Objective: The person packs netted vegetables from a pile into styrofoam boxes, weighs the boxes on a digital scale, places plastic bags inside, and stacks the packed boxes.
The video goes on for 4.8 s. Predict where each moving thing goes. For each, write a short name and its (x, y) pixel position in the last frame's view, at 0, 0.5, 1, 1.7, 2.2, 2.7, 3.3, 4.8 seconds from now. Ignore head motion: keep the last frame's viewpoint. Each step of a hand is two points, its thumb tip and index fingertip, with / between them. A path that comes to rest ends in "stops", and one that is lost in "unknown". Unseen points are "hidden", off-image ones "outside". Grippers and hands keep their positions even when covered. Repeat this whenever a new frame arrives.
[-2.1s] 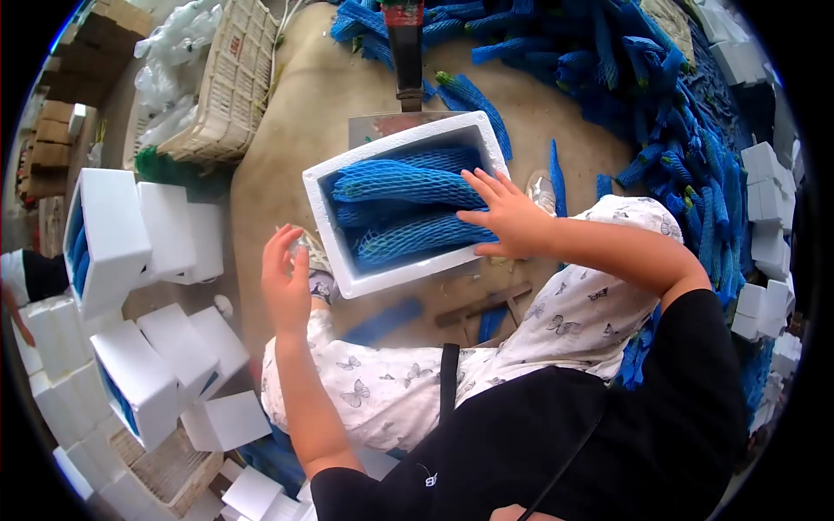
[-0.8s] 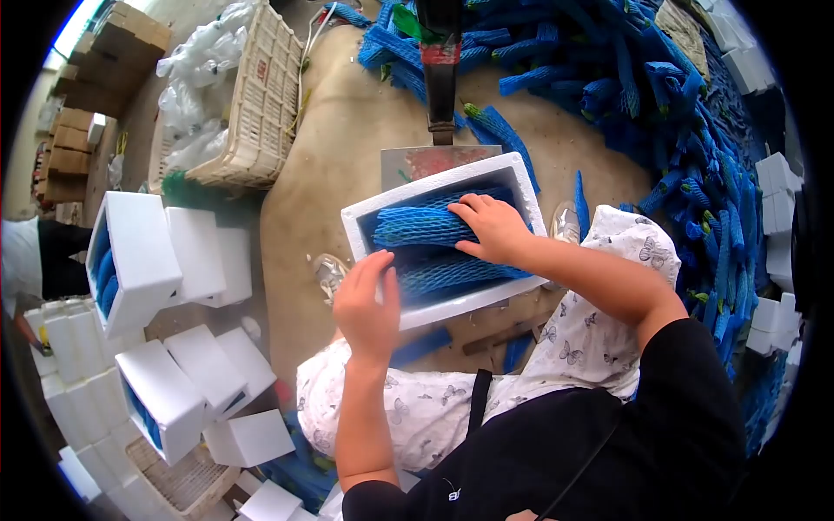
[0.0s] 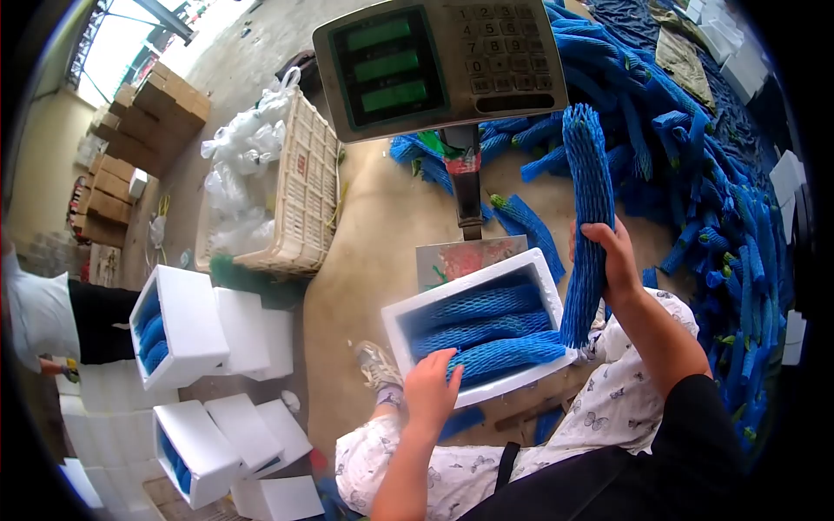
thick blue-netted gourd: (590, 221) (598, 236) (643, 237) (627, 256) (617, 274) stops
blue-netted gourd: (506, 354) (508, 353) (473, 328) (631, 236) (622, 238) stops
blue-netted gourd: hidden hidden hidden (623, 156) (610, 161) (616, 259) stops
blue-netted gourd: hidden hidden hidden hidden hidden (631, 173) (627, 190) (642, 194)
left hand: (461, 368)/(453, 352) (484, 375)/(482, 348) (504, 364)/(483, 343) (521, 326)/(515, 314) (504, 349)/(495, 339) stops
right hand: (586, 226)/(580, 220) (595, 247)/(590, 225) (645, 262)/(629, 243) (628, 266)/(624, 237) (619, 160)/(611, 151) (603, 249)/(606, 232) (622, 195)/(615, 187) (641, 202)/(645, 187)

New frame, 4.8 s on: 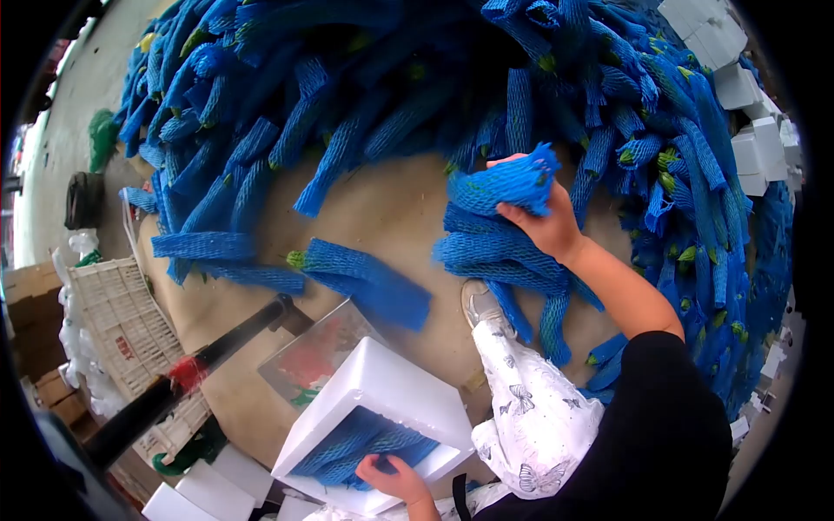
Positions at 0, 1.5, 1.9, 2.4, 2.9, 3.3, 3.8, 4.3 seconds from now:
blue-netted gourd: (503, 185) (364, 512) (371, 507) (397, 475) (406, 482) (408, 478) (395, 482) (404, 467)
blue-netted gourd: (371, 427) (371, 427) (371, 427) (371, 427) (371, 427) (340, 416) (411, 228) (487, 223)
left hand: (390, 459)/(377, 459) outside outside/(332, 520) (383, 485)/(368, 477) (369, 469)/(341, 473) (380, 472)/(350, 470) (387, 461)/(370, 455) (386, 457)/(368, 453)
right hand: (506, 202)/(506, 167) outside/(391, 519) (400, 492)/(373, 487) (415, 479)/(392, 463) (380, 463)/(358, 449) (366, 457)/(338, 442) (445, 346)/(454, 305) (492, 176)/(490, 140)

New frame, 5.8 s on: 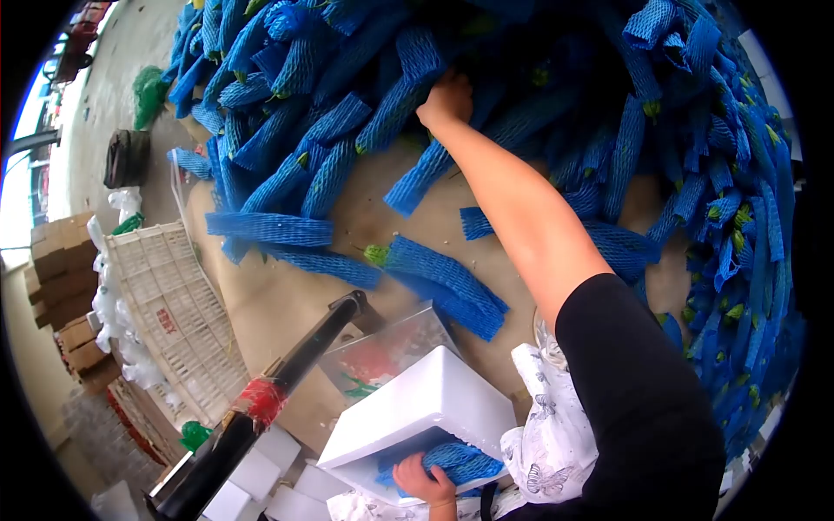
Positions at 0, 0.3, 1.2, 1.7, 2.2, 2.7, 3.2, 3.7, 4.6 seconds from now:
blue-netted gourd: (450, 466) (454, 469) (434, 502) outside outside (454, 478) (453, 483) (456, 464) hidden
long blue-netted gourd: (456, 85) (524, 170) (521, 225) stops
green-tipped blue-netted gourd: hidden hidden (399, 475) (379, 505) (379, 505) (396, 459) (564, 223) (571, 210) (571, 210)
curved blue-netted gourd: hidden hidden hidden hidden hidden outside outside outside (518, 188)
left hand: (436, 464)/(422, 456) (436, 465)/(423, 456) (439, 480)/(419, 475) outside outside (421, 485)/(399, 477) (440, 467)/(423, 459) (436, 461)/(420, 453) unknown
right hand: (423, 104)/(456, 63) (505, 137)/(509, 99) (423, 464)/(387, 459) outside (461, 519)/(450, 520) (430, 494)/(414, 479) (616, 273)/(622, 230) outside unknown

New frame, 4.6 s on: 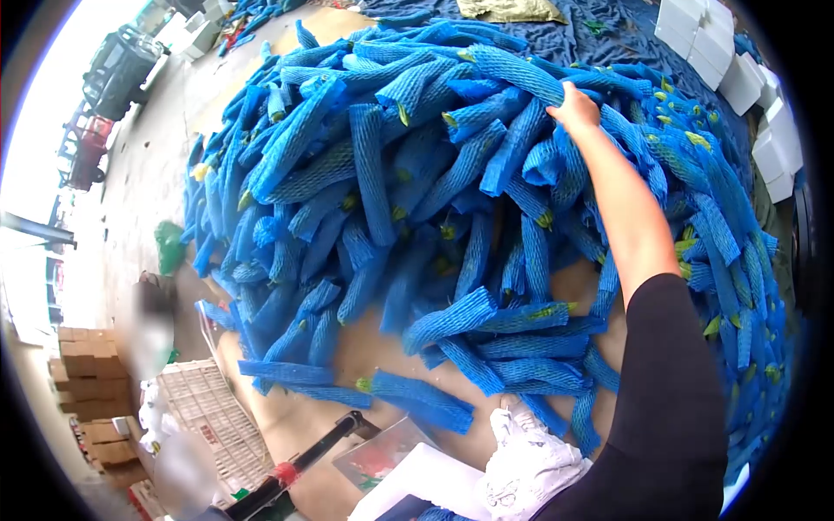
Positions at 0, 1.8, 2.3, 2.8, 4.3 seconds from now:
blue-netted gourd with exposed green tip: hidden (674, 211) (692, 242) (713, 286) outside

